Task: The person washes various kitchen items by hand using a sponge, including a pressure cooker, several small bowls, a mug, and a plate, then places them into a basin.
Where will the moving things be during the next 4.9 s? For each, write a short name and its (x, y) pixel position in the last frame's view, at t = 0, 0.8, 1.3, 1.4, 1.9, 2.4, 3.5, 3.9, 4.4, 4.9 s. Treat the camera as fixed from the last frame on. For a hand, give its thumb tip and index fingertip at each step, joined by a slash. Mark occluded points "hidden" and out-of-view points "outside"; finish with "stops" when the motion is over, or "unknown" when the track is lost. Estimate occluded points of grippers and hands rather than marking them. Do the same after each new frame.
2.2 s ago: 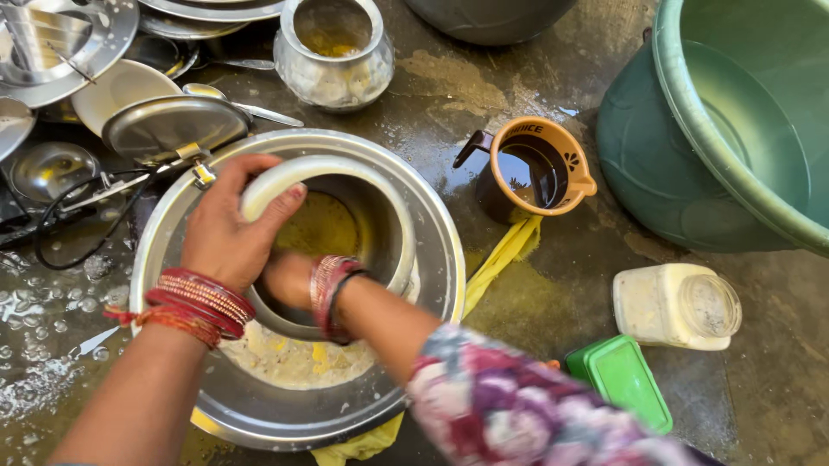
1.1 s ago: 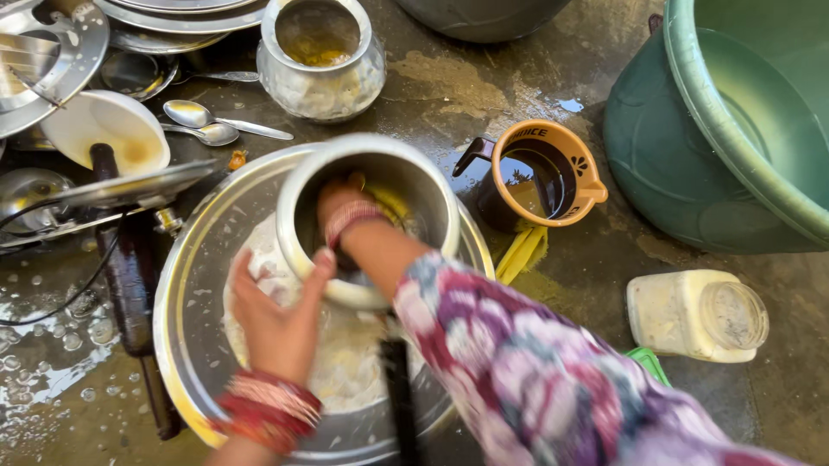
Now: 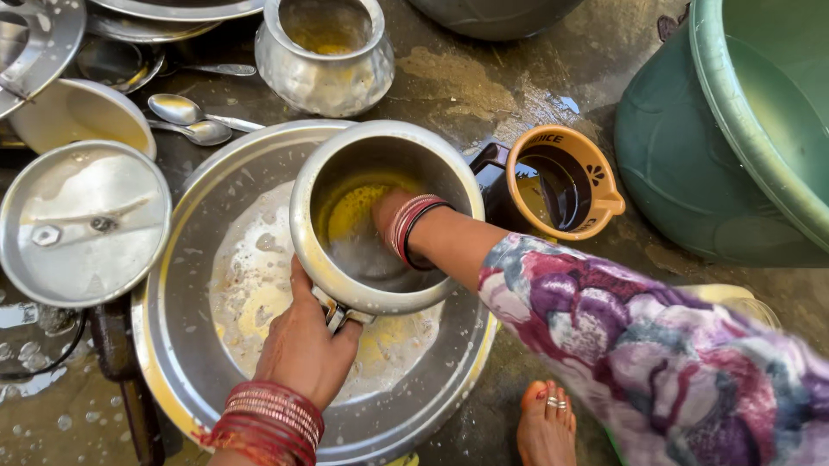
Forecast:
left hand: (364, 317)/(296, 248) (361, 326)/(320, 282) (365, 325)/(325, 285) (364, 325)/(323, 283) (363, 317)/(331, 284) (364, 320)/(326, 315) (373, 326)/(330, 332) (371, 321)/(329, 322) (355, 322)/(300, 266) (341, 333)/(270, 254)
right hand: (383, 250)/(379, 241) (363, 271)/(347, 261) (394, 271)/(382, 256) (401, 237)/(391, 224) (393, 243)/(383, 227) (365, 216)/(365, 211) (373, 212)/(376, 209) (347, 249)/(352, 242) (323, 241)/(338, 234) (293, 143)/(312, 136)

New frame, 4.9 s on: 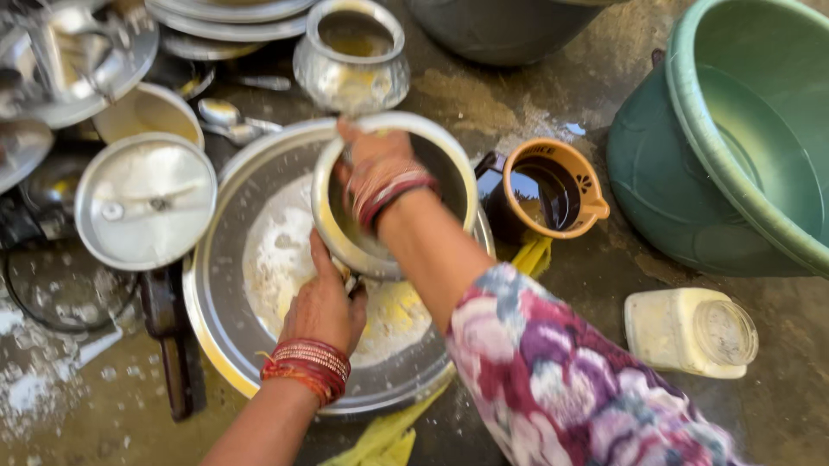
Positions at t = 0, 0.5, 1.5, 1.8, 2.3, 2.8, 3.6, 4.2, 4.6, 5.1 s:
steel pressure cooker with black handle: (394, 195) (295, 205) (339, 216) (335, 209) (339, 212) (332, 231) (331, 196) (339, 216) (314, 213) (296, 227)
yellow-green sponge: hidden (339, 171) hidden hidden hidden (349, 143) (391, 249) (384, 169) (315, 199) (327, 155)
left hand: (355, 292)/(302, 222) (332, 215)/(262, 183) (360, 158)/(338, 121) (355, 152)/(333, 113) (356, 156)/(318, 125) (353, 223)/(319, 196) (320, 157)/(278, 139) (365, 155)/(306, 131) (315, 136)/(251, 141) (290, 168)/(248, 180)
right hand: (326, 135)/(340, 132) (358, 123)/(347, 131) (292, 278)/(282, 259) (279, 259)/(272, 249) (328, 266)/(329, 260) (357, 123)/(336, 123) (406, 227)/(387, 236) (372, 172)/(378, 149) (318, 223)/(323, 148) (326, 168)/(324, 145)

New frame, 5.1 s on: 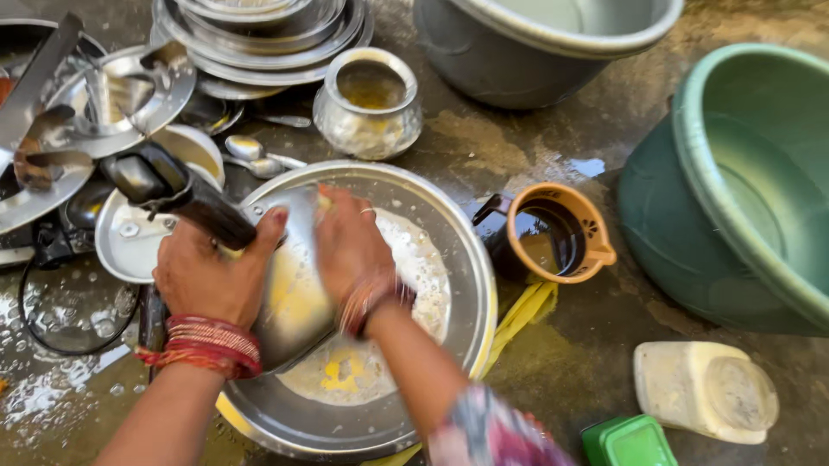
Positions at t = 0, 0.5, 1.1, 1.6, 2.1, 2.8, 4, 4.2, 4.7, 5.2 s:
steel pressure cooker with black handle: (285, 278) (294, 285) (306, 282) (308, 274) (298, 272) (288, 273) (317, 297) (340, 294) (360, 257) (367, 253)
yellow-green sponge: (321, 205) hidden hidden hidden (296, 229) (348, 214) hidden hidden hidden (340, 279)
left hand: (281, 221)/(240, 231) (238, 232)/(227, 230) (229, 240)/(231, 242) (212, 251)/(220, 253) (186, 244)/(201, 260) (181, 250)/(203, 269) (202, 253)/(225, 286) (255, 254)/(264, 279) (294, 221)/(300, 229) (301, 216)/(312, 233)
right hand: (319, 219)/(319, 193) (349, 224)/(342, 212) (352, 215)/(349, 216) (364, 212)/(345, 207) (303, 240)/(299, 203) (333, 223)/(340, 191) (405, 261)/(376, 262) (430, 272)/(401, 266) (321, 301)/(329, 256) (328, 297)/(326, 242)

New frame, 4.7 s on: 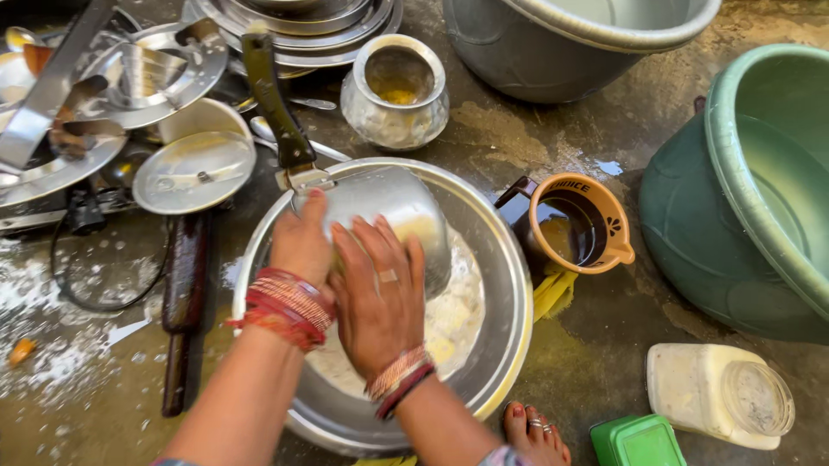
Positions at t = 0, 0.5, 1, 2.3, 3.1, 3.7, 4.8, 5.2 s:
steel pressure cooker with black handle: (376, 233) (382, 229) (389, 264) outside outside outside outside outside
yellow-green sponge: hidden (362, 245) (427, 26) (171, 262) outside (17, 231) outside outside
left hand: (315, 192)/(318, 201) (322, 186)/(330, 206) (368, 226)/(339, 201) outside outside outside outside outside
right hand: (341, 266)/(352, 223) (348, 263)/(351, 208) outside (158, 316)/(147, 253) outside (9, 240)/outside outside outside

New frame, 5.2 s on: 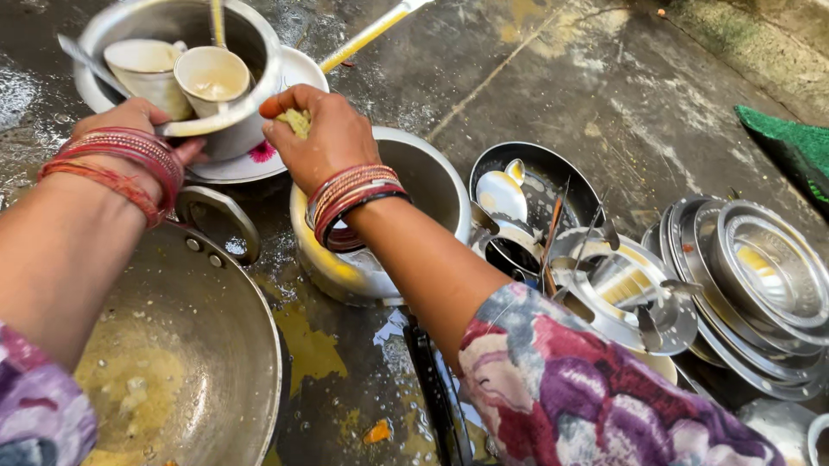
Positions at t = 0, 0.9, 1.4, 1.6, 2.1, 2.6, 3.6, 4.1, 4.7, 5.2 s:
yellow-green sponge: (294, 123) outside outside outside (502, 430) (501, 459) (506, 453) (498, 446) outside outside
wide-rimmed aluminium pot: (179, 75) (549, 371) outside (448, 448) (408, 388) (427, 405) stops
white teacup: (212, 78) (560, 403) outside outside (419, 419) (434, 434) (430, 422) (425, 408) (447, 407) outside
white teacup: (145, 71) (532, 330) (465, 454) (446, 410) (401, 365) (409, 372) stops
steel ladle: (218, 26) (683, 359) outside (539, 434) (487, 379) (510, 404) stops
steel spoon with patterned handle: (93, 67) (503, 369) outside (429, 445) (386, 389) (406, 408) stops
left hand: (154, 108)/(160, 112) (454, 380)/(446, 379) outside (371, 454)/(362, 459) (345, 413)/(317, 420) (425, 454)/(421, 436) (432, 415)/(419, 405) (416, 451)/(402, 425) (481, 363)/(473, 372) outside
right hand: (267, 125)/(271, 110) (707, 443)/(680, 392) outside outside/(540, 456) (481, 428)/(490, 400) (482, 461)/(492, 431) (490, 443)/(483, 424) (482, 436)/(476, 419) (520, 434)/(484, 412) outside

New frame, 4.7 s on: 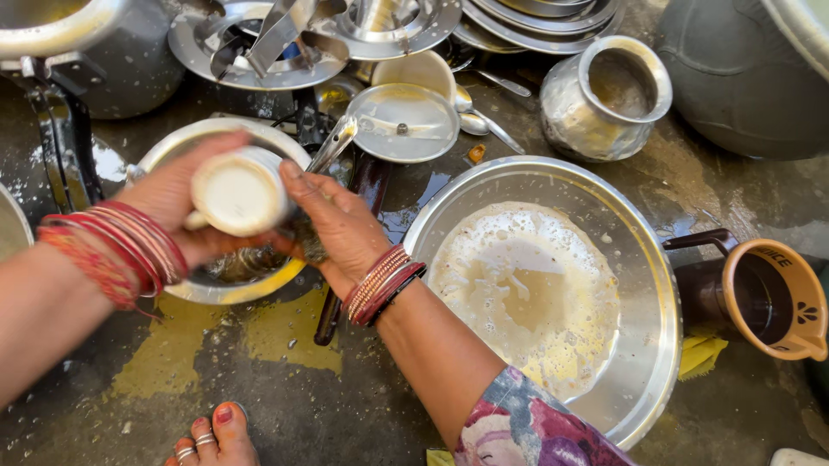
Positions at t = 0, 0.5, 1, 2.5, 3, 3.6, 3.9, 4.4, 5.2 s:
yellow-green sponge: (304, 233) (499, 246) hidden hidden hidden hidden hidden hidden (522, 307)
white teacup: (240, 192) (440, 209) (449, 245) (594, 267) (699, 211) (750, 181) (738, 224) (678, 297) (489, 169)
left hand: (236, 125)/(259, 152) (446, 166)/(462, 187) (450, 210)/(456, 216) (645, 205)/(652, 235) (729, 113)/(738, 131) (808, 112)/(697, 169) outside/(738, 165) (750, 324)/(692, 277) (509, 204)/(485, 191)
right hand: (295, 174)/(282, 183) (464, 254)/(478, 229) (455, 304)/(455, 278) (683, 383)/(691, 321) (800, 113)/(737, 164) outside outside/(778, 141) (621, 233)/(603, 236) (510, 340)/(528, 303)

